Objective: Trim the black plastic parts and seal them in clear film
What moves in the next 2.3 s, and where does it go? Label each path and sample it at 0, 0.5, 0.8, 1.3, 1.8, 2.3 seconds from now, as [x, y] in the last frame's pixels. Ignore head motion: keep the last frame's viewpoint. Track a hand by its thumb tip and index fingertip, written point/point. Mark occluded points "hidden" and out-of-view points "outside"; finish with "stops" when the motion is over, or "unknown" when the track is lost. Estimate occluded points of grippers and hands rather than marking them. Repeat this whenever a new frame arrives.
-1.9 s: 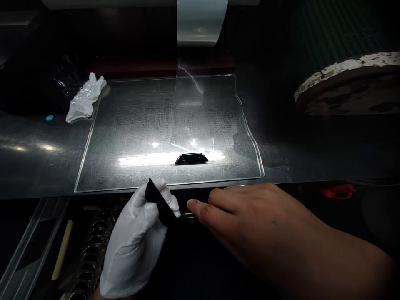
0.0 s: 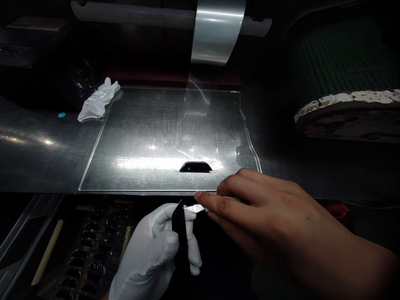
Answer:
black trapezoid plastic part: [180, 233] [186, 232] [185, 235] [164, 221] [175, 234] [188, 246]
cream utility knife: [203, 208] [221, 199] [210, 201] [223, 203] [197, 225] [202, 249]
left hand: [177, 221]/[191, 238] [191, 224]/[197, 229] [184, 219]/[200, 226] [171, 236]/[165, 214] [187, 237]/[182, 220] [187, 228]/[211, 235]
right hand: [215, 213]/[198, 200] [218, 207]/[204, 195] [221, 204]/[203, 191] [203, 208]/[208, 217] [195, 231]/[188, 231] [206, 233]/[199, 235]

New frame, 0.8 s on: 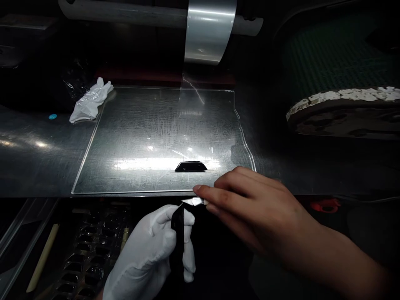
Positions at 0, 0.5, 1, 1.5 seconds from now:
black trapezoid plastic part: [179, 235] [157, 222] [169, 234] [182, 246]
cream utility knife: [203, 201] [216, 202] [191, 224] [197, 248]
left hand: [177, 219]/[194, 226] [163, 236]/[157, 215] [181, 237]/[176, 220] [180, 228]/[206, 234]
right hand: [214, 203]/[197, 190] [196, 207]/[201, 216] [189, 231]/[182, 231] [200, 232]/[194, 235]

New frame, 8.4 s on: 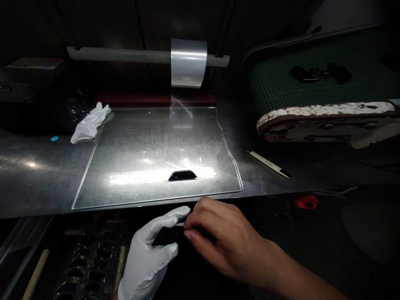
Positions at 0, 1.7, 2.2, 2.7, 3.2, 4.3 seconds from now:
black trapezoid plastic part: [171, 236] [195, 154] [180, 161] stops
cream utility knife: [269, 164] [269, 164] [269, 164] [269, 164] [267, 167] [242, 168]
left hand: [177, 242]/[172, 222] [184, 198]/[189, 188] [185, 195]/[188, 193] [179, 198]/[186, 184] [169, 166]/[171, 152] [170, 170]/[171, 163]
right hand: [189, 235]/[186, 233] [203, 157]/[204, 159] [191, 155]/[194, 157] [206, 153]/[207, 155] [276, 167]/[268, 163] [253, 170]/[242, 167]

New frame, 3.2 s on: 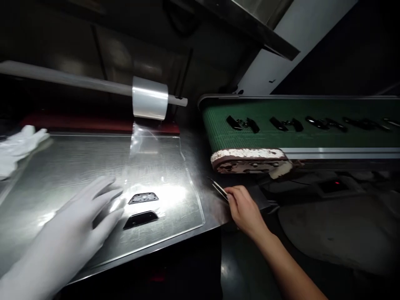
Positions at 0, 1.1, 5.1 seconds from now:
black trapezoid plastic part: [141, 219] [141, 219] [151, 195]
cream utility knife: [223, 193] [204, 198] [223, 193]
left hand: [124, 211]/[128, 193] [126, 214]/[129, 203] [150, 198]/[155, 201]
right hand: [228, 194]/[223, 190] [211, 200]/[203, 198] [173, 283]/[161, 279]

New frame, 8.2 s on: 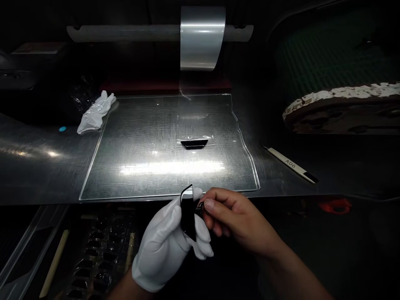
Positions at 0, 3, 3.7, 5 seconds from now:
black trapezoid plastic part: [188, 213] [181, 228] [163, 239] [171, 245]
cream utility knife: [291, 163] [286, 155] [184, 223] [193, 232]
left hand: [178, 204]/[201, 194] [170, 225]/[181, 208] [151, 233]/[175, 204] [160, 236]/[183, 215]
right hand: [201, 201]/[201, 213] [277, 158]/[270, 153] [196, 230]/[168, 219] [205, 237]/[176, 230]

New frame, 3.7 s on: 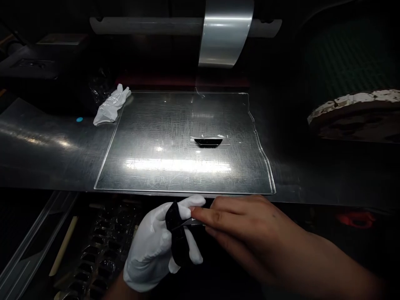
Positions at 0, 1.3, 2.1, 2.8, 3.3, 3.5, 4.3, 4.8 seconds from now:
black trapezoid plastic part: [177, 235] [186, 241] [187, 237] [190, 236] [176, 213] [173, 211] [168, 211] [154, 224]
cream utility knife: [199, 222] [209, 231] [227, 201] [225, 199] [218, 210] [211, 220] [205, 222] [207, 217]
left hand: [169, 228]/[191, 202] [179, 232]/[199, 214] [191, 233]/[201, 227] [197, 226]/[203, 222] [176, 209]/[182, 198] [172, 202]/[176, 194] [175, 205]/[172, 194] [164, 224]/[159, 207]
right hand: [215, 230]/[186, 216] [223, 238]/[194, 227] [223, 219]/[196, 203] [222, 212]/[198, 195] [229, 219]/[209, 203] [222, 225]/[205, 218] [224, 225]/[210, 226] [222, 227]/[198, 211]

